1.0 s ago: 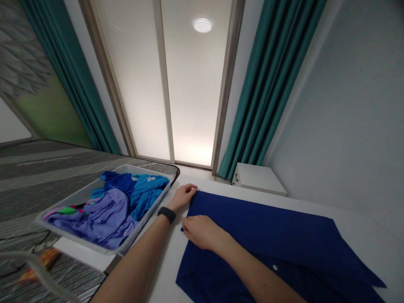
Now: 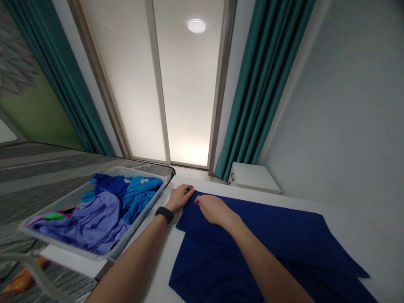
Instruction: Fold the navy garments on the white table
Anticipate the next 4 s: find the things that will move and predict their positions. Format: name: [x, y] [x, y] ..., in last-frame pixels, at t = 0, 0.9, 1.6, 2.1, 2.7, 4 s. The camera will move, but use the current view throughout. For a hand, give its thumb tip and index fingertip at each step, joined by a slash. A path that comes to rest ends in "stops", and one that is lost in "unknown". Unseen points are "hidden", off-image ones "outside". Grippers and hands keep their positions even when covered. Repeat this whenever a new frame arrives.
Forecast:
navy polo shirt: [260, 242] [258, 242] [263, 242] [252, 252] [254, 247] [238, 242]
left hand: [193, 190]/[193, 189] [189, 188]/[191, 189] [206, 196]/[209, 186] [211, 211]/[210, 197] [208, 210]/[208, 196] [227, 228]/[228, 212]

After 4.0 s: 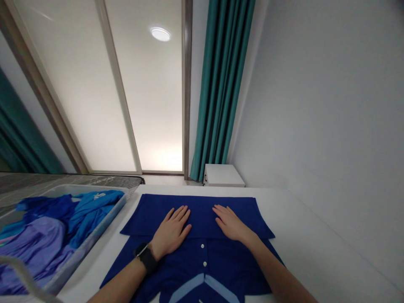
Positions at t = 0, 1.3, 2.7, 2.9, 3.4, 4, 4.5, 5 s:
navy polo shirt: [202, 237] [194, 230] [191, 230] [192, 229] [193, 231] [194, 231] [201, 237] [202, 236]
left hand: [191, 227]/[192, 212] [274, 239]/[271, 235] [239, 204]/[243, 206] [244, 211]/[246, 212] [246, 216]/[246, 215] [246, 215]/[246, 214] [204, 217]/[207, 204] [176, 215]/[178, 203]
right hand: [216, 219]/[211, 209] [275, 203]/[267, 203] [253, 200]/[249, 194] [253, 197]/[248, 191] [253, 202]/[254, 196] [257, 204]/[252, 197] [224, 214]/[225, 203] [224, 213]/[226, 201]

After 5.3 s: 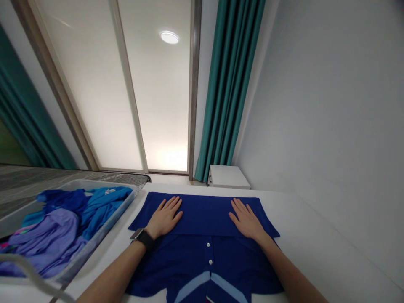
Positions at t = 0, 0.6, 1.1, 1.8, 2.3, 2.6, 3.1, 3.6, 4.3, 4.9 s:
left hand: [182, 213]/[184, 201] [182, 213]/[183, 201] [182, 213]/[183, 201] [191, 210]/[195, 200] [194, 205]/[194, 196] [169, 201]/[170, 193] [162, 200]/[159, 192] [186, 206]/[184, 196] stops
right hand: [229, 213]/[231, 202] [229, 209]/[233, 199] [198, 206]/[203, 196] [209, 208]/[212, 196] [210, 208]/[212, 197] unknown

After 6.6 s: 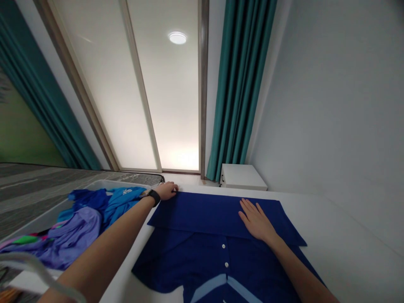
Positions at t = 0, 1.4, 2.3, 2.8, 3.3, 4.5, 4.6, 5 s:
navy polo shirt: [221, 237] [222, 237] [220, 235] [222, 237] [224, 235] [224, 222] [224, 220] [225, 227]
left hand: [175, 193]/[178, 192] [178, 204]/[180, 202] [180, 206]/[181, 205] [170, 195]/[171, 195] [164, 193]/[167, 194] [171, 180]/[171, 177] [169, 179]/[169, 176] [159, 185]/[158, 184]
right hand: [239, 213]/[240, 202] [240, 213]/[240, 203] [270, 198]/[263, 195] [272, 200]/[268, 200] [273, 202]/[273, 205] [275, 188]/[275, 186] [279, 188]/[278, 186] [294, 199]/[293, 196]

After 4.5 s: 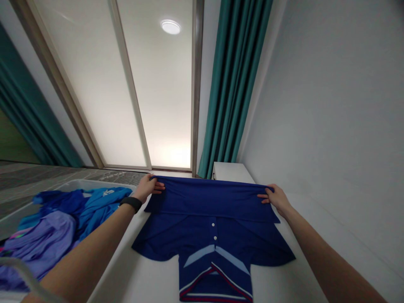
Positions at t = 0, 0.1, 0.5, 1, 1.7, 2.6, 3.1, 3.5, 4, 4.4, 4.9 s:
navy polo shirt: [213, 222] [213, 221] [214, 229] [213, 244] [213, 253] [213, 254] [212, 244] [211, 222] [210, 218] [212, 215] [221, 218]
left hand: [158, 179]/[159, 176] [157, 178]/[157, 175] [144, 185]/[144, 184] [119, 238]/[118, 239] [107, 263]/[111, 257] [133, 265]/[142, 241] [144, 256]/[152, 232] [154, 230]/[159, 213] [157, 225]/[162, 209] [159, 222]/[164, 207] [158, 221]/[162, 207]
right hand: [264, 187]/[264, 186] [267, 188]/[267, 186] [281, 199]/[281, 196] [302, 254]/[299, 250] [311, 279]/[309, 282] [297, 273]/[295, 269] [276, 263]/[271, 239] [265, 238]/[262, 221] [264, 233]/[261, 216] [252, 227]/[251, 211] [189, 223]/[191, 206]

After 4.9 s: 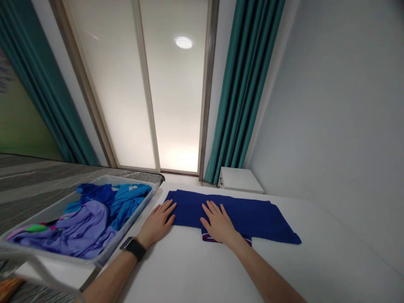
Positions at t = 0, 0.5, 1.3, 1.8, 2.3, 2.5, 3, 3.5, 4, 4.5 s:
navy polo shirt: [231, 216] [244, 218] [244, 220] [248, 218] [245, 218] [242, 218] stops
left hand: [174, 215]/[177, 203] [180, 231]/[186, 218] [175, 212]/[178, 213] [188, 201]/[188, 189] [191, 196]/[194, 194] [191, 196]/[194, 195] [191, 193]/[192, 193] [190, 193]/[191, 192] [188, 194]/[192, 191] [195, 194]/[198, 189]
right hand: [202, 218]/[203, 205] [219, 225]/[217, 211] [188, 216]/[188, 216] [202, 189]/[202, 194] [194, 208]/[193, 208] [190, 228]/[186, 223] [218, 231]/[212, 216] [226, 236]/[221, 216] [227, 240]/[222, 217] [230, 227]/[226, 213]

